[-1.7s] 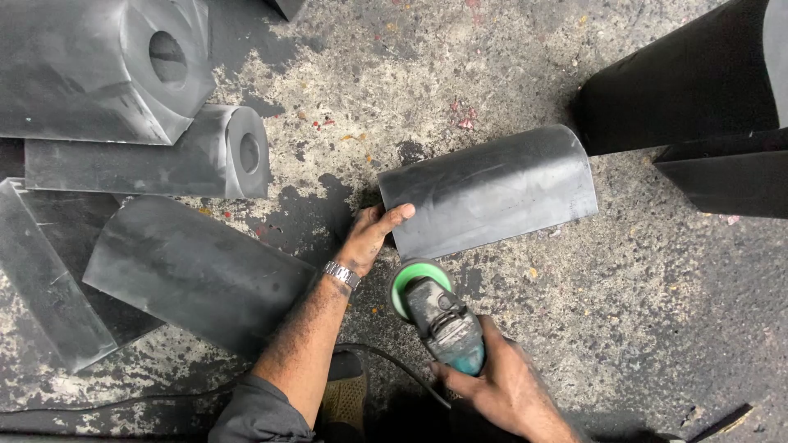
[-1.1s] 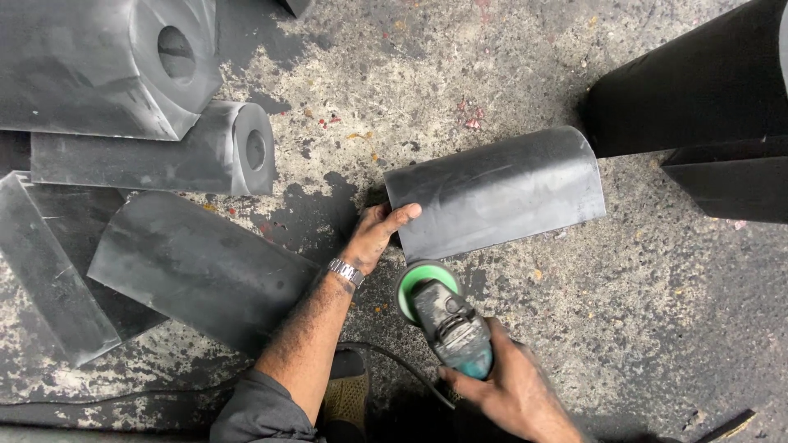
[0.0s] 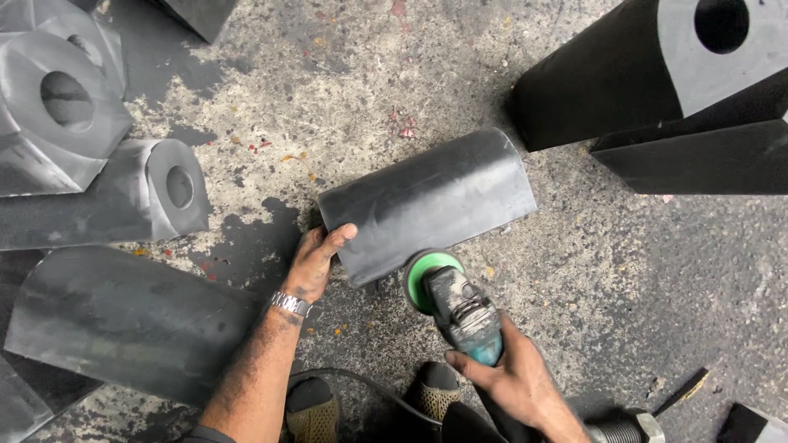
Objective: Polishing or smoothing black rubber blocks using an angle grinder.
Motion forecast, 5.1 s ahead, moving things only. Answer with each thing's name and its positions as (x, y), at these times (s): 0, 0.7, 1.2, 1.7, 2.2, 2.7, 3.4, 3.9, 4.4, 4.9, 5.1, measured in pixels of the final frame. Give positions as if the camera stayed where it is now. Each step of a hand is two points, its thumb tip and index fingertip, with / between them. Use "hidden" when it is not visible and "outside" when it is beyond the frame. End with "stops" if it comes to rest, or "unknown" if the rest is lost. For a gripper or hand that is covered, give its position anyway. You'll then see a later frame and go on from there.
black rubber block with hole: (428, 206) (425, 209) (418, 208) (395, 134) (443, 171) (488, 155) (437, 198) (438, 189) stops
angle grinder with green pad: (468, 320) (535, 301) (572, 319) (560, 321) (578, 318) (610, 334) (581, 356) (524, 335) (425, 351) (423, 335) (478, 315)
left hand: (348, 237)/(355, 222) (348, 237)/(352, 216) (342, 248)/(347, 240) (306, 171)/(295, 173) (443, 256)/(473, 254) (427, 139)/(419, 143) (355, 107)/(363, 132) (369, 200)/(358, 207) (367, 229)/(364, 207) stops
right hand: (453, 364)/(480, 316) (513, 325)/(534, 306) (558, 322)/(572, 329) (542, 332)/(554, 341) (556, 339)/(566, 334) (593, 340)/(598, 339) (556, 376)/(567, 362) (502, 370)/(521, 340) (412, 393)/(434, 342) (414, 379)/(435, 330) (462, 351)/(480, 318)

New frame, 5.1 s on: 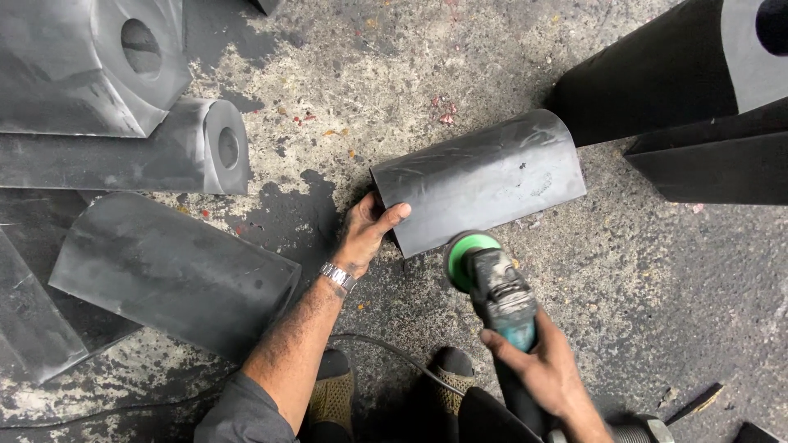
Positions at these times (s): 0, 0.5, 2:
black rubber block with hole: (479, 182) (481, 185) (462, 163)
angle grinder with green pad: (505, 308) (509, 304) (620, 328)
left hand: (406, 212)/(402, 195) (405, 215)/(402, 193) (449, 156)/(426, 189)
right hand: (487, 340)/(505, 311) (490, 336)/(510, 302) (614, 334)/(613, 327)

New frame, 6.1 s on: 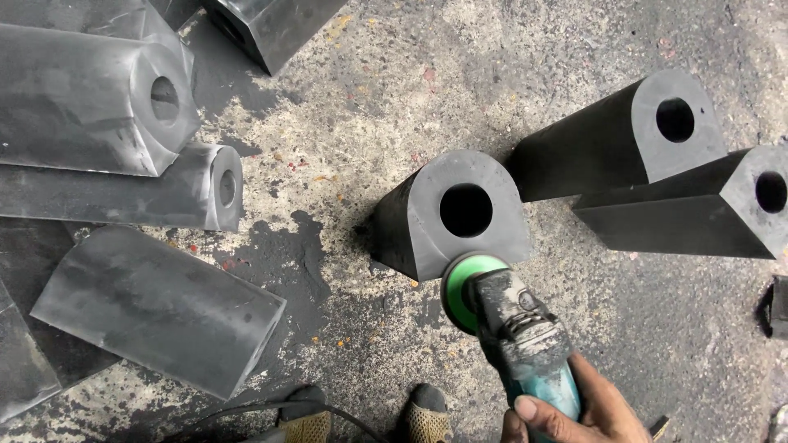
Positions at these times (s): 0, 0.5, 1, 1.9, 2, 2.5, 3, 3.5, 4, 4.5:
angle grinder with green pad: (523, 345) (563, 341) (583, 337) (562, 315) (572, 324) (577, 319) (575, 326) (562, 295) (498, 279) (495, 290)
right hand: (534, 391)/(555, 355) (564, 382)/(576, 355) (578, 364)/(586, 349) (554, 341)/(570, 320) (570, 348)/(580, 332) (578, 345)/(581, 332) (579, 355)/(584, 344) (556, 309)/(561, 305) (497, 311)/(511, 287) (488, 327)/(525, 294)

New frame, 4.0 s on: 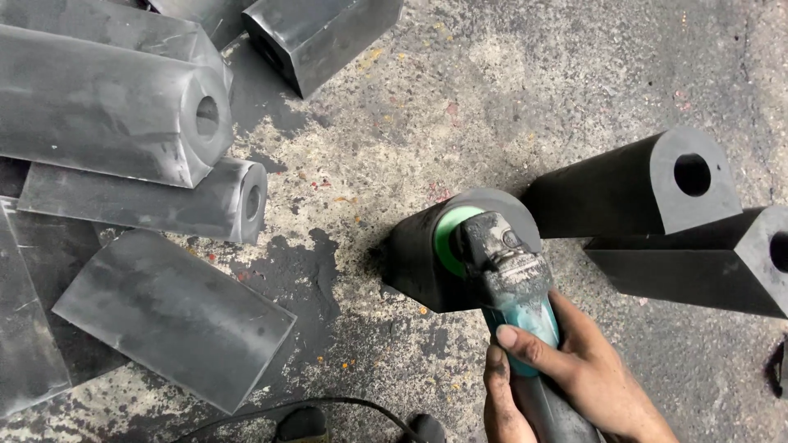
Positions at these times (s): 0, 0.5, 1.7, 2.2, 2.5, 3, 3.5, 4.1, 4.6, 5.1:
black rubber block with hole: (437, 249) (437, 249) (470, 262) (458, 267) (456, 278) (462, 275) (462, 280) (468, 277) stops
angle grinder with green pad: (512, 295) (508, 306) (644, 363) (607, 382) (576, 377) (564, 359) (584, 331) (549, 397) (557, 400) (586, 379)
right hand: (512, 325)/(523, 305) (501, 341)/(536, 313) (637, 401)/(623, 374) (595, 421)/(605, 403) (562, 427)/(582, 386) (554, 419)/(568, 373) (574, 389)/(583, 350) outside/(561, 389) outside/(574, 395) (583, 441)/(588, 390)

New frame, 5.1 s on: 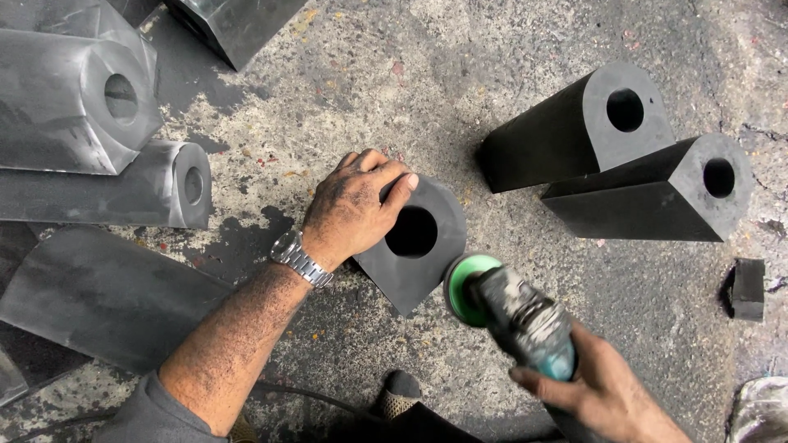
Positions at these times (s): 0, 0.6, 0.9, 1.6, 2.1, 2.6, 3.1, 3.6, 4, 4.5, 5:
black rubber block with hole: (408, 241) (399, 239) (403, 246) (403, 240) (403, 240) (405, 237) (405, 238) (405, 239) (403, 236) (395, 243) (382, 240)
angle grinder with green pad: (527, 326) (544, 327) (506, 356) (487, 344) (508, 316) (528, 313) (532, 332) (519, 332) (527, 325) (538, 323) (502, 343)
left hand: (411, 182)/(403, 175) (394, 238)/(319, 193) (401, 234)/(390, 147) (403, 233)/(401, 148) (404, 235)/(402, 149) (404, 233)/(403, 149) (403, 230)/(404, 147) (403, 232)/(403, 149) (402, 230)/(402, 145) (400, 236)/(416, 151) (384, 233)/(422, 155)
right hand: (521, 382)/(531, 336) (524, 381)/(547, 342) (510, 393)/(516, 351) (494, 393)/(499, 337) (503, 374)/(513, 327) (513, 375)/(529, 331) (516, 384)/(533, 341) (508, 383)/(525, 331) (518, 385)/(535, 332) (522, 383)/(539, 339) (509, 395)/(517, 340)

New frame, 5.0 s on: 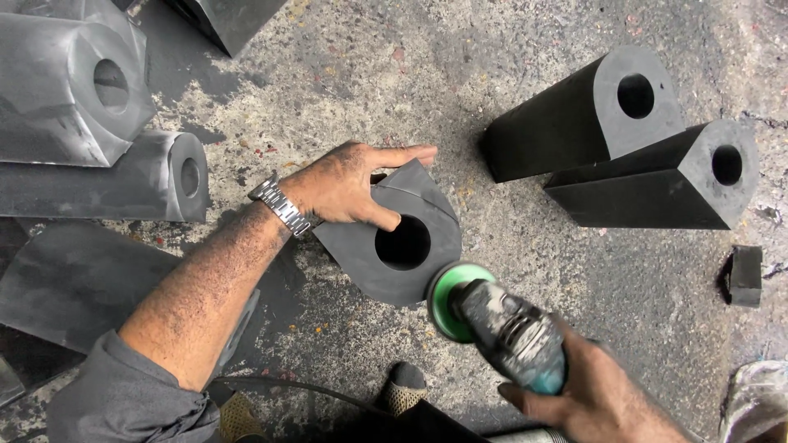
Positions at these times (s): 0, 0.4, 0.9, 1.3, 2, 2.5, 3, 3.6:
angle grinder with green pad: (512, 337) (500, 346) (500, 338) (501, 312) (505, 348) (514, 314) (538, 292) (552, 356)
left hand: (393, 228)/(433, 144) (393, 234)/(435, 156) (392, 237)/(434, 157) (392, 239)/(434, 159) (393, 240)/(434, 156) (393, 236)/(433, 154) (396, 239)/(436, 157) (418, 247)/(437, 190)
right hand: (521, 391)/(526, 334) (522, 388)/(522, 330) (509, 386)/(514, 329) (504, 368)/(511, 317) (518, 396)/(516, 339) (527, 353)/(529, 319) (530, 360)/(542, 316) (532, 400)/(551, 369)

